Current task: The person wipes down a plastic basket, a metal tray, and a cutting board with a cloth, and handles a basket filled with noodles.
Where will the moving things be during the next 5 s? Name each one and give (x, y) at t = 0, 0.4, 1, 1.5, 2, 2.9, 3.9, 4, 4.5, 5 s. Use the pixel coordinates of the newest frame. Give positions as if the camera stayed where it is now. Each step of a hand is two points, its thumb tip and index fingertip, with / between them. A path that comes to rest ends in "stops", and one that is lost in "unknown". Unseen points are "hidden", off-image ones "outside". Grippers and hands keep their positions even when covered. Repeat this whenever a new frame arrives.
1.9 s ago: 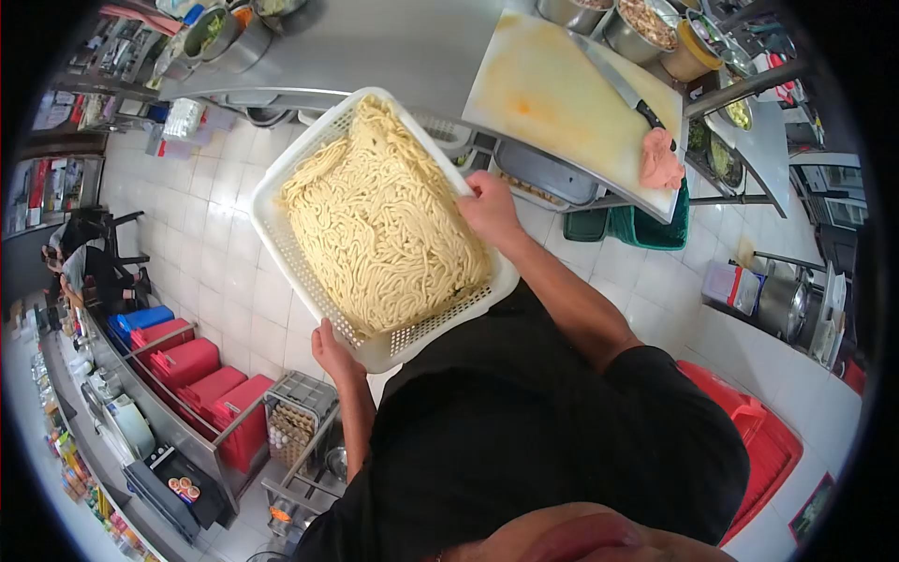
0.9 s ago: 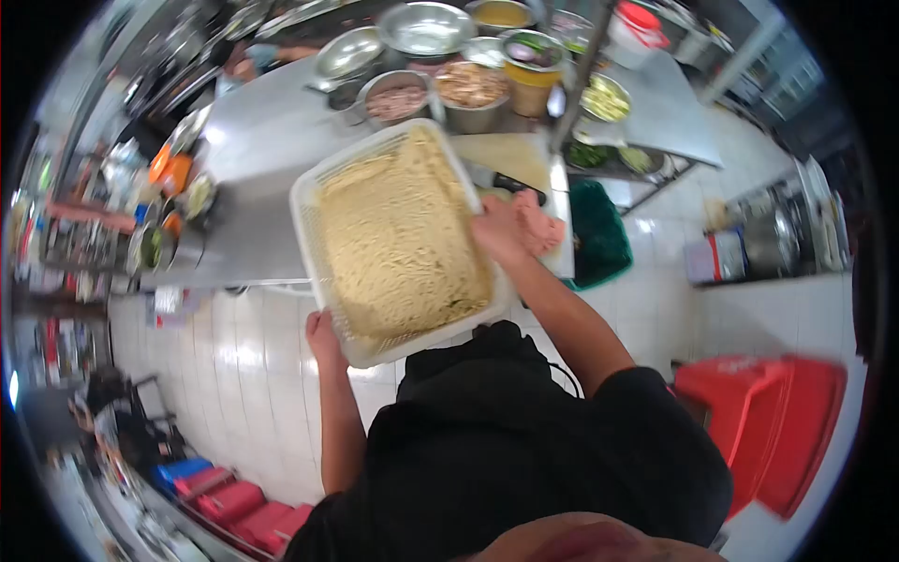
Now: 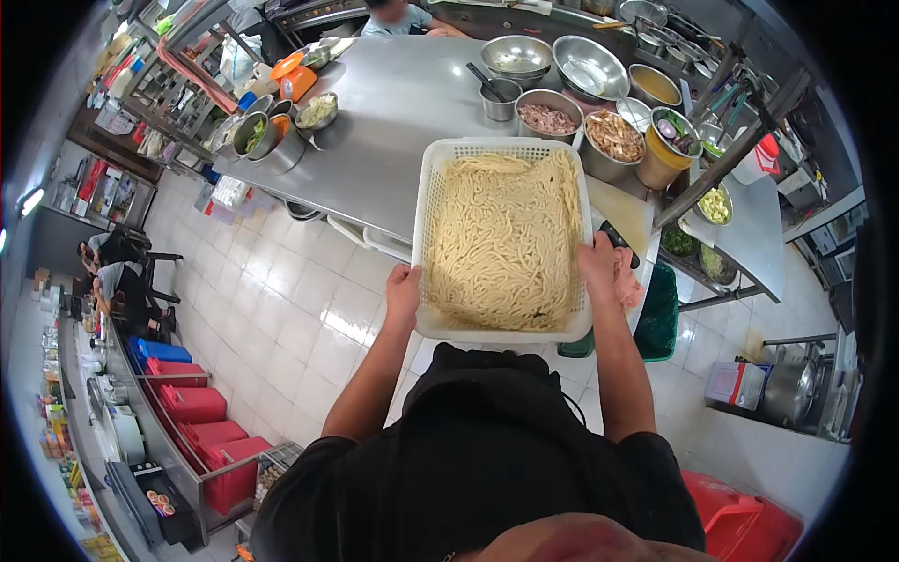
white plastic basket of noodles: (503, 240) (504, 240) (502, 242) (503, 248) (537, 287) (538, 325) (537, 313) (534, 309) (514, 302) (502, 290)
left hand: (418, 268)/(418, 275) (418, 267)/(419, 275) (418, 266)/(418, 275) (422, 263)/(423, 268) (444, 311)/(443, 314) (450, 338)/(449, 345) stops
right hand: (583, 247)/(586, 241) (582, 244)/(586, 240) (583, 240)/(587, 235) (584, 240)/(587, 234) (592, 252)/(593, 240) (585, 346)/(584, 342) (660, 311)/(663, 300) (654, 292)/(656, 284) (545, 206)/(542, 200) (635, 198)/(637, 194)

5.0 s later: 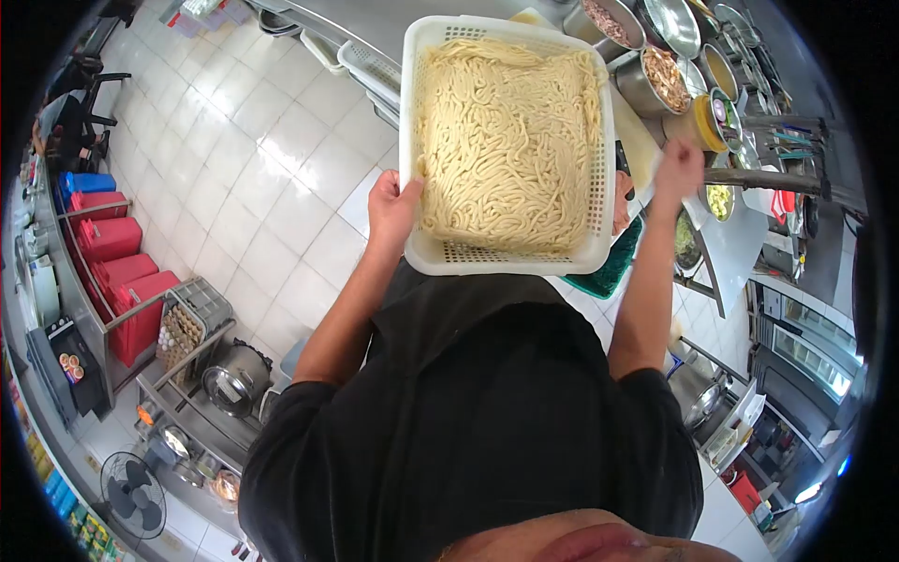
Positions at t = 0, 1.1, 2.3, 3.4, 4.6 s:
white plastic basket of noodles: (506, 146) (505, 154) (564, 206) (726, 247) (726, 247)
pink cloth: (622, 201) (622, 201) (622, 201) (622, 201) (556, 160)
rectangular metal tray: hidden hidden hidden (430, 202) (437, 175)
left hand: (419, 178)/(413, 188) (415, 169)/(410, 172) (503, 134)/(508, 128) (478, 283)/(479, 275) (428, 182)/(421, 184)
right hand: (676, 139)/(679, 138) (607, 189)/(608, 184) (585, 297)/(594, 295) (558, 309)/(557, 307) (487, 167)/(489, 157)

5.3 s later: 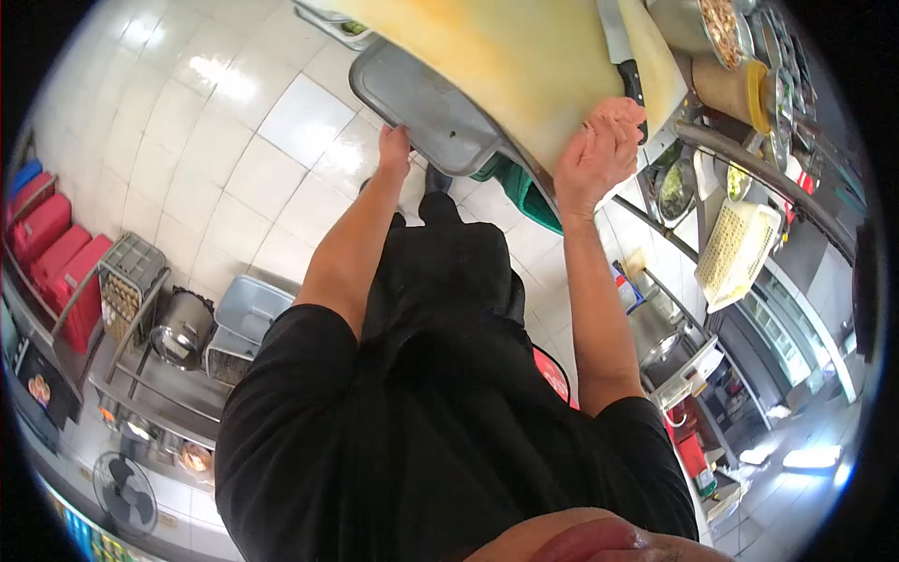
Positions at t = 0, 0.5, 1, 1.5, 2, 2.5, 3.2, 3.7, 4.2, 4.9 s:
pink cloth: (618, 117) (494, 116) (504, 98) (680, 300) (652, 240) (504, 255) (468, 45) (468, 63) (462, 96) (500, 77)
rectangular metal tray: (424, 108) (377, 156) (328, 198) (305, 199) (308, 187) (307, 220) (307, 252) (315, 224) stops
left hand: (405, 126)/(407, 117) (330, 208)/(327, 197) (292, 272)/(285, 263) (266, 302)/(262, 293) (258, 305)/(259, 290) (270, 307)/(270, 300) (311, 338)/(312, 329) (310, 315)/(312, 307) stops
right hand: (584, 132)/(592, 118) (497, 119)/(497, 89) (465, 100)/(472, 63) (662, 226)/(662, 222) (635, 203)/(633, 199) (509, 226)/(507, 210) (423, 32)/(436, 12) (431, 48)/(438, 29) (479, 75)/(489, 63) (521, 53)/(540, 53)

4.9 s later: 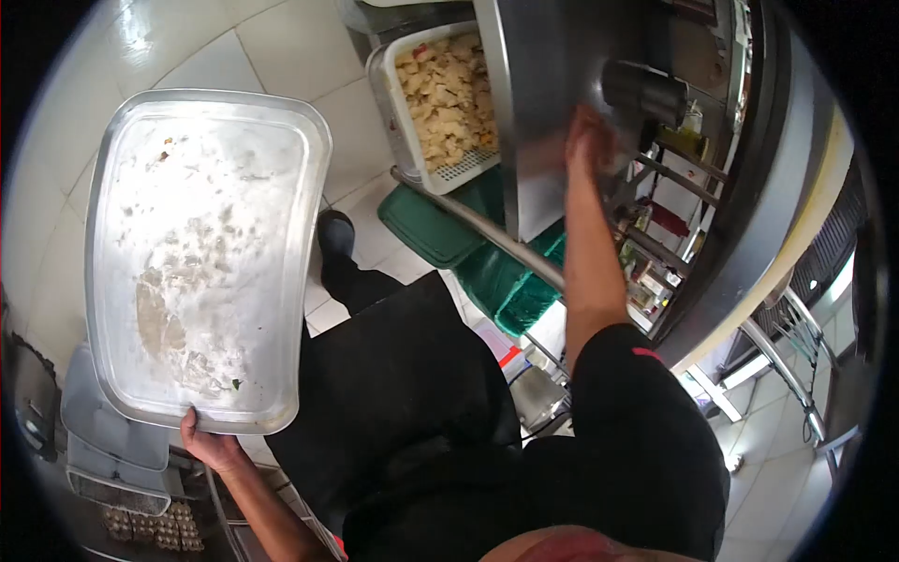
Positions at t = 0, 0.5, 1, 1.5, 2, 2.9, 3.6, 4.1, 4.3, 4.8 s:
pink cloth: (597, 138) (614, 127) (631, 117) (520, 211) (489, 104) (500, 172) (495, 180) (479, 147) (467, 218) (471, 218)
rectangular metal tray: (205, 259) (199, 249) (208, 256) (205, 251) (202, 273) (204, 297) (203, 307) (227, 320) (237, 334) (232, 334)
left hand: (188, 408)/(190, 391) (185, 403)/(186, 385) (190, 409)/(191, 391) (198, 401)/(197, 379) (196, 403)/(194, 384) (201, 417)/(193, 402) (210, 431)/(199, 419) (223, 423)/(211, 412) (231, 436)/(217, 423) (233, 434)/(220, 425)
right hand: (585, 114)/(593, 122) (605, 26)/(619, 17) (621, 89)/(627, 86) (505, 183)/(534, 171) (460, 110)/(494, 64) (503, 161)/(517, 131) (501, 210)/(515, 181) (464, 179)/(454, 150) (486, 223)/(468, 216) (494, 224)/(477, 211)

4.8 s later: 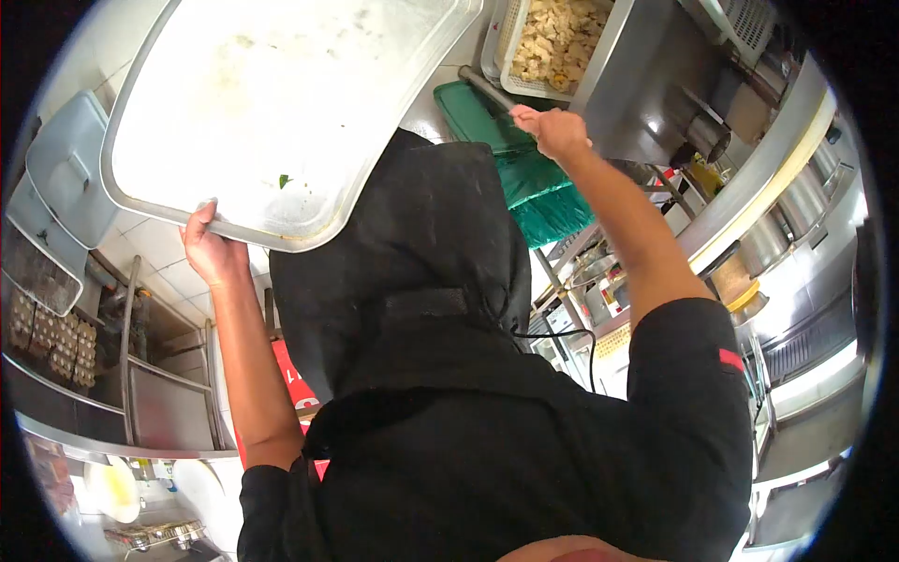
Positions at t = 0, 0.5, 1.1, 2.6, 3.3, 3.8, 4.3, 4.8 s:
pink cloth: (531, 119) (546, 117) (633, 82) (639, 376) (705, 322) (772, 300) (747, 333) (651, 288)
rectangular metal tray: (278, 91) (279, 90) (301, 44) (679, 292) (683, 302) (688, 335) (676, 325) (679, 335)
left hand: (209, 204)/(197, 195) (206, 205)/(197, 192) (212, 188)/(203, 174) (728, 296)/(717, 251) (715, 324)/(722, 290) (727, 352)/(740, 330) (719, 346)/(730, 323) (717, 364)/(730, 344)
right hand: (549, 132)/(538, 117) (555, 133)/(540, 104) (613, 59)/(632, 59) (634, 387)/(643, 366) (688, 329)/(702, 322) (741, 306)/(765, 297) (724, 337)/(752, 333) (642, 297)/(646, 287)

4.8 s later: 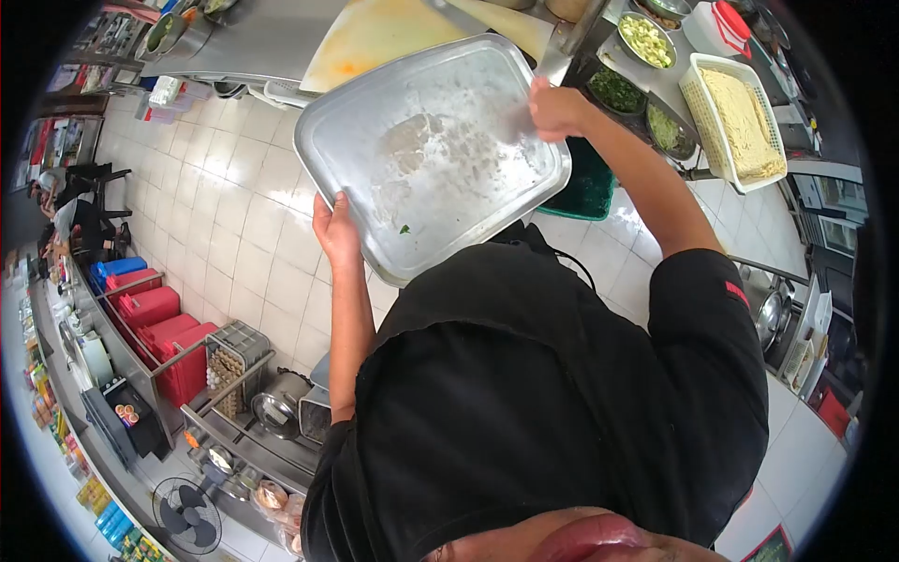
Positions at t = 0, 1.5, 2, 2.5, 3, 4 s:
pink cloth: (539, 107) (436, 187) (390, 198) (430, 193) (589, 141) (470, 85)
left hand: (340, 193)/(337, 178) (327, 183)/(336, 172) (323, 177)/(333, 168) (336, 173)/(340, 166) (347, 178)/(350, 165) (352, 194)/(352, 182)
right hand: (548, 121)/(545, 111) (451, 237)/(438, 237) (407, 225)/(391, 216) (454, 224)/(446, 220) (594, 131)/(588, 126) (478, 96)/(458, 93)

